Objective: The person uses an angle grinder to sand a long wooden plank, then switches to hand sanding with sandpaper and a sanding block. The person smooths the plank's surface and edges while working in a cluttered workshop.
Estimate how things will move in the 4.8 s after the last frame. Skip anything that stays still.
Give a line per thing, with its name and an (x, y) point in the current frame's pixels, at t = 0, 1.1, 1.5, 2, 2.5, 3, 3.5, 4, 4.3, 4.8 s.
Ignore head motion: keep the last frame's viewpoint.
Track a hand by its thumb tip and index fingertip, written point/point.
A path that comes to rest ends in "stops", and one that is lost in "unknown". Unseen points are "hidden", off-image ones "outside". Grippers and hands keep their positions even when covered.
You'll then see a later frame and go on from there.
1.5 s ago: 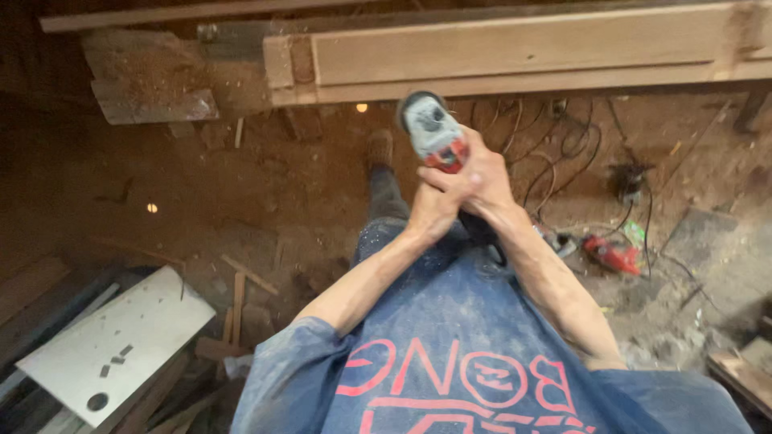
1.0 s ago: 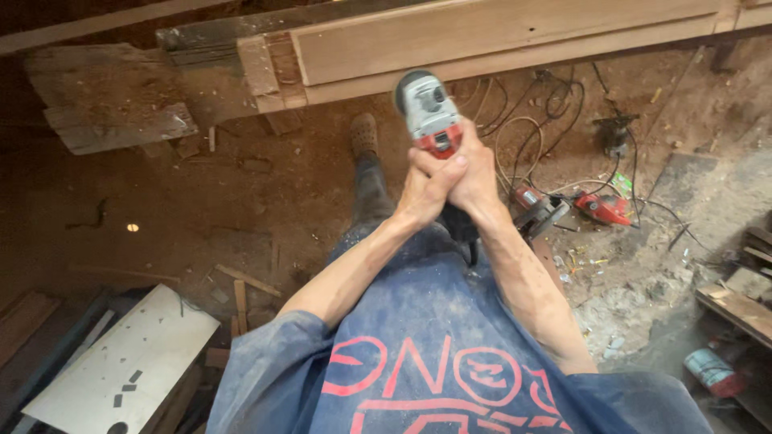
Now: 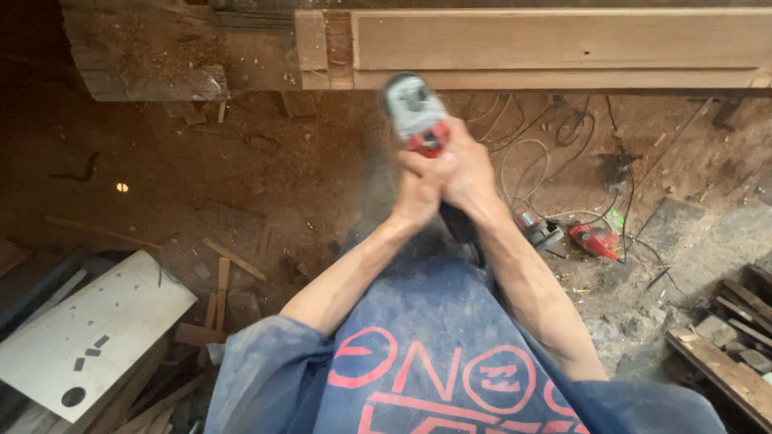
red and grey angle grinder: (426, 139) (510, 133) (607, 131) (406, 124) (474, 121) (429, 119) (605, 133) (677, 139) (621, 136) (483, 136)
left hand: (450, 154)/(449, 134) (530, 154)/(525, 140) (630, 148)/(613, 140) (419, 142)/(422, 128) (494, 140)/(492, 132) (444, 141)/(443, 115) (625, 161)/(598, 142) (709, 161)/(675, 146) (645, 161)/(617, 152) (508, 151)/(498, 127)
right hand: (402, 157)/(435, 122) (482, 146)/(515, 130) (584, 130)/(589, 124) (384, 148)/(423, 115) (447, 137)/(469, 124) (410, 141)/(448, 104) (583, 146)/(607, 130) (654, 142)/(673, 133) (592, 150)/(622, 134) (465, 157)/(497, 120)

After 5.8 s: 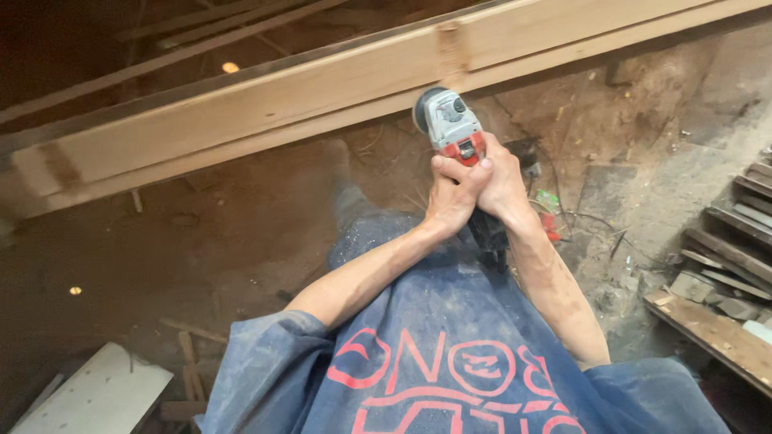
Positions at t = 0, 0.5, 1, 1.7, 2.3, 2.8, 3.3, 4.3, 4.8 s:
red and grey angle grinder: (463, 148) (525, 135) (391, 158) (501, 126) (530, 138) (696, 115) (691, 115) (715, 126) outside
left hand: (485, 164)/(470, 152) (551, 151)/(524, 143) (411, 169)/(409, 150) (527, 141)/(504, 135) (559, 156)/(535, 145) (731, 137)/(688, 126) (716, 137)/(668, 125) (750, 145)/(699, 131) outside/(758, 134)
right hand: (438, 163)/(464, 146) (499, 143)/(511, 134) (375, 183)/(404, 147) (576, 159)/(538, 91) (507, 156)/(534, 131) (673, 128)/(690, 110) (698, 102)/(651, 91) (692, 134)/(708, 121) (768, 125)/outside

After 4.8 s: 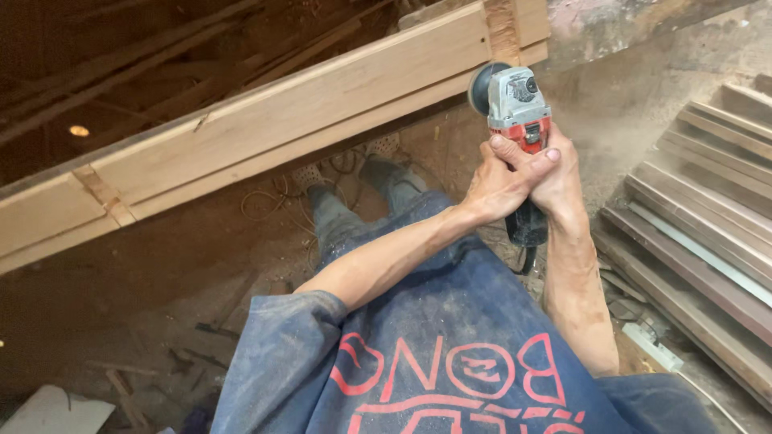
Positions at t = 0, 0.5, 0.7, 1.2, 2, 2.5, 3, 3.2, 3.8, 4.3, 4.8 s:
red and grey angle grinder: (523, 133) (285, 200) (294, 196) (427, 151) (514, 124) (449, 143) (574, 92) (526, 110) (581, 93) (598, 88) (472, 130)
left hand: (549, 157)/(516, 143) (310, 215)/(315, 188) (313, 217)/(317, 204) (232, 104)/(209, 79) (238, 105)/(218, 79) (316, 66)/(299, 48) (342, 62)/(322, 39) (342, 59)/(322, 36) (342, 63)/(324, 40) stops
right hand: (492, 143)/(509, 130) (271, 227)/(303, 174) (266, 223)/(303, 175) (388, 162)/(420, 142) (483, 130)/(506, 116) (432, 156)/(463, 123) (543, 98)/(556, 96) (508, 117)/(528, 101) (557, 99)/(571, 87) (572, 92)/(586, 84) (450, 146)/(475, 116)

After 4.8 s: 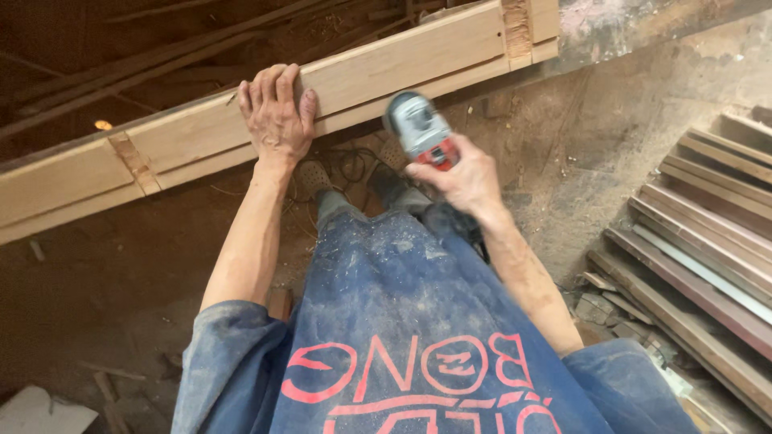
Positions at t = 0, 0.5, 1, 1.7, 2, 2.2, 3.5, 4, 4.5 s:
red and grey angle grinder: (437, 154) (404, 161) (242, 217) (272, 210) (206, 226) (219, 223) (555, 138) (428, 161) (261, 198)
left hand: (311, 93)/(292, 68) (312, 157)/(294, 139) (257, 243)/(281, 210) (293, 230)/(308, 202) (221, 243)/(251, 216) (231, 243)/(262, 213) (581, 161)/(559, 147) (453, 181)/(442, 168) (280, 216)/(297, 200)
right hand: (413, 169)/(441, 141) (379, 177)/(402, 155) (227, 247)/(255, 192) (247, 238)/(271, 200) (174, 263)/(213, 211) (190, 254)/(233, 204) (532, 145)/(550, 133) (403, 176)/(430, 151) (233, 228)/(266, 186)

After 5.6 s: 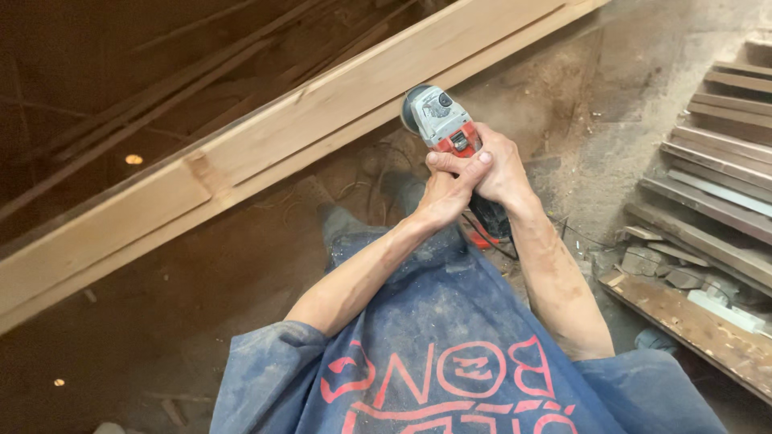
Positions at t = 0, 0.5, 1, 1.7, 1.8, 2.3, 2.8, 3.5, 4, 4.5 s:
red and grey angle grinder: (458, 142) (551, 106) (476, 148) (664, 60) (670, 56) (584, 86) (364, 186) (296, 216) (407, 160) (293, 223)
left hand: (483, 157)/(471, 148) (574, 127)/(552, 124) (506, 163)/(487, 151) (707, 72)/(648, 76) (714, 69)/(653, 71) (621, 102)/(573, 100) (393, 196)/(388, 184) (318, 228)/(326, 209) (432, 174)/(413, 165) (315, 232)/(320, 217)
right hand: (431, 160)/(458, 135) (519, 123)/(538, 104) (465, 167)/(481, 123) (647, 70)/(655, 57) (652, 65)/(658, 52) (558, 99)/(569, 76) (343, 217)/(358, 178) (275, 246)/(300, 198) (375, 177)/(383, 164) (268, 250)/(291, 214)

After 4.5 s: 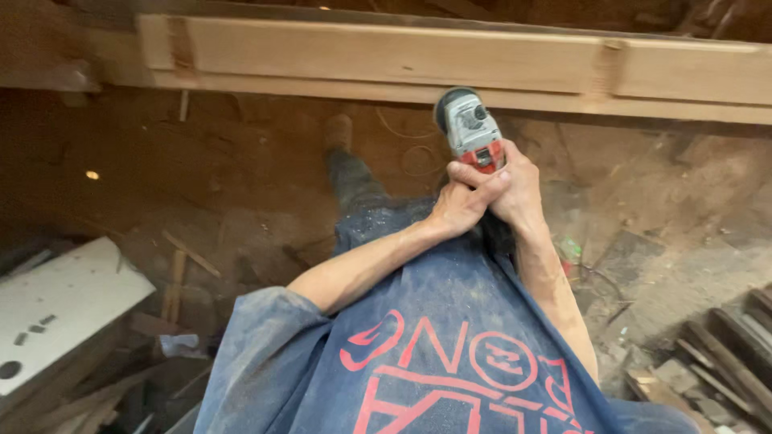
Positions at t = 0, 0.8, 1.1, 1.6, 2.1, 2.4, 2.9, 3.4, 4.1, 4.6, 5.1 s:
red and grey angle grinder: (481, 156) (352, 135) (419, 151) (360, 160) (334, 158) (368, 162) (468, 166) (635, 164) (674, 131) (623, 117) (591, 117)
long notched wooden plank: (607, 75) (607, 75) (607, 75) (607, 75) (607, 75) (607, 75) (607, 75) (607, 75) (568, 58) (561, 64) (526, 63)
left hand: (504, 176)/(492, 166) (369, 152)/(376, 140) (438, 176)/(438, 167) (378, 180)/(386, 168) (350, 177)/(362, 165) (387, 182)/(394, 173) (486, 188)/(481, 173) (629, 183)/(595, 168) (449, 85)/(490, 16) (471, 50)/(461, 34) (466, 52)/(461, 43)
right hand: (456, 165)/(485, 146) (320, 153)/(366, 122) (391, 165)/(425, 145) (327, 176)/(364, 146) (299, 174)/(338, 145) (333, 177)/(370, 149) (445, 178)/(481, 150) (623, 167)/(626, 159) (645, 138)/(662, 120) (593, 122)/(625, 102) (561, 121)/(595, 101)

